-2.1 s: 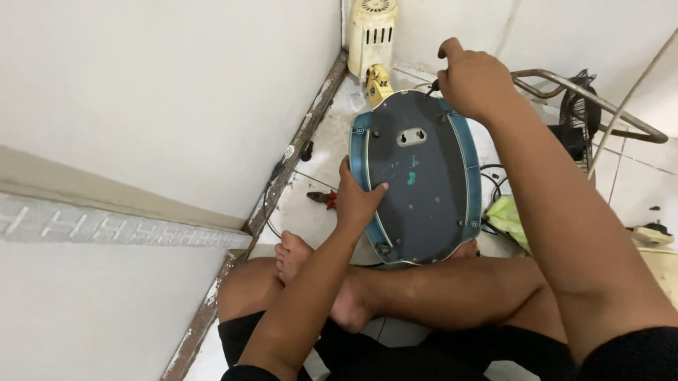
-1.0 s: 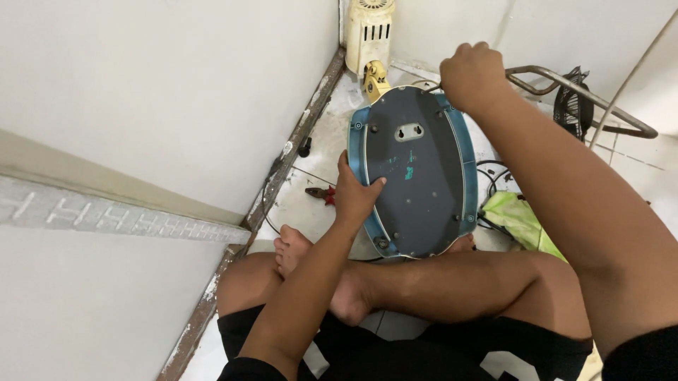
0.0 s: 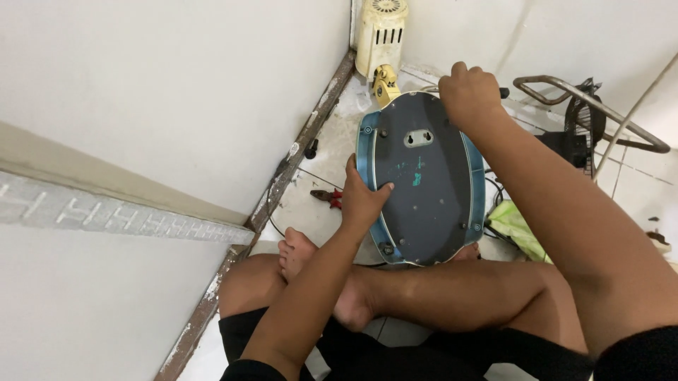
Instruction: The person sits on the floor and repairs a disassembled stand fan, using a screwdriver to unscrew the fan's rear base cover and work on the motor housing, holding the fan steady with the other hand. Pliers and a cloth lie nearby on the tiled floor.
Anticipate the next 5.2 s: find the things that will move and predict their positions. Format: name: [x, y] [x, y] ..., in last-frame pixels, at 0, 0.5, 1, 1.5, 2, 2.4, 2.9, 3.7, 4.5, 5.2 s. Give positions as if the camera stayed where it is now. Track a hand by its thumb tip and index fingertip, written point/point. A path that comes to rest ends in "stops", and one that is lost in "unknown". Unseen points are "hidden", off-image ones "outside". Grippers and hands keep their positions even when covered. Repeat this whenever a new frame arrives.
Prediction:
black-handled screwdriver: [466, 91] [440, 94] [457, 95] [513, 155] [489, 171] [481, 170] [480, 171] [476, 166] [479, 168] [485, 165]
right hand: [455, 96]/[456, 88] [440, 99]/[442, 94] [449, 111]/[447, 105] [497, 165]/[491, 159] [485, 181]/[478, 166] [481, 180]/[471, 166] [477, 181]/[469, 171] [478, 179]/[469, 165] [478, 177]/[473, 170] [484, 174]/[480, 164]

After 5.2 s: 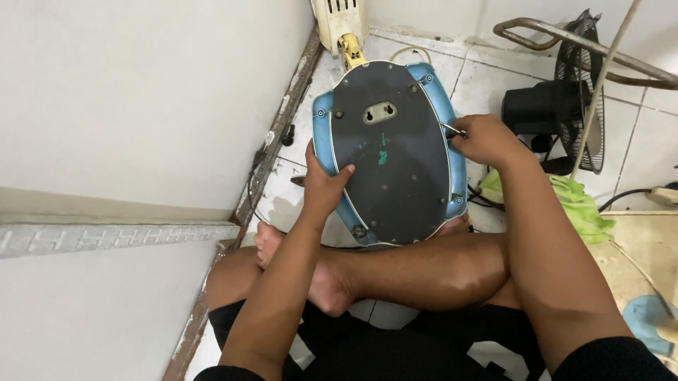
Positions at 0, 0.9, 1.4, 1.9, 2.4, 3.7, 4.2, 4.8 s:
blue and grey fan body with cream motor housing: [389, 151] [390, 152] [390, 151] [390, 152] [381, 152] [377, 153] [374, 157] [375, 149]
black-handled screwdriver: [459, 131] [452, 136] [450, 133] [456, 133] [423, 154] [440, 139] [458, 146] [441, 199]
left hand: [352, 164]/[312, 137] [355, 164]/[313, 136] [356, 165]/[314, 137] [354, 166]/[313, 137] [360, 180]/[332, 149] [260, 194]/[258, 193] [331, 195]/[326, 177] [362, 232]/[367, 192]
right hand: [457, 142]/[455, 131] [459, 148]/[451, 130] [459, 147]/[450, 127] [462, 143]/[457, 131] [406, 170]/[408, 160] [440, 159]/[436, 126] [460, 168]/[457, 144] [446, 213]/[437, 195]

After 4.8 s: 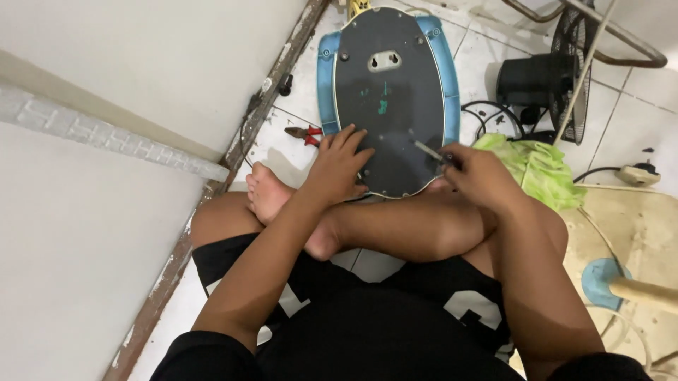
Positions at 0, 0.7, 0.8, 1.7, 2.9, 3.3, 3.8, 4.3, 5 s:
blue and grey fan body with cream motor housing: [388, 102] [389, 132] [397, 130] [415, 136] [401, 104] [399, 103] [395, 106] [393, 111] [391, 113]
black-handled screwdriver: [444, 160] [478, 153] [479, 160] [534, 200] [455, 180] [441, 207] [439, 210] [433, 214] [417, 211]
left hand: [361, 192]/[370, 152] [363, 189]/[349, 186] [360, 194]/[345, 192] [369, 237]/[354, 224] [369, 141]/[354, 114] [361, 142]/[349, 115] [355, 145]/[347, 117] [355, 152]/[335, 134] [348, 157]/[339, 136]
right hand: [449, 173]/[439, 157] [475, 165]/[475, 150] [477, 172]/[477, 158] [532, 218]/[535, 194] [456, 195]/[459, 180] [444, 216]/[440, 204] [440, 218]/[439, 206] [432, 222]/[434, 210] [421, 223]/[424, 213]

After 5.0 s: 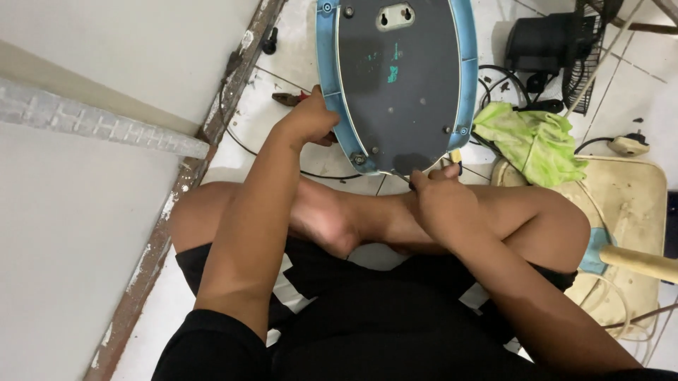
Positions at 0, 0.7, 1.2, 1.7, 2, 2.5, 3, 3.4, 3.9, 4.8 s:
right hand: [417, 194]/[419, 184] [414, 193]/[419, 181] [416, 181]/[436, 188] [417, 188]/[428, 183] [431, 188]/[434, 185] [421, 184]/[422, 181] [426, 187]/[428, 182] [427, 187]/[431, 179] [427, 183]/[428, 178] [420, 200]/[431, 186]

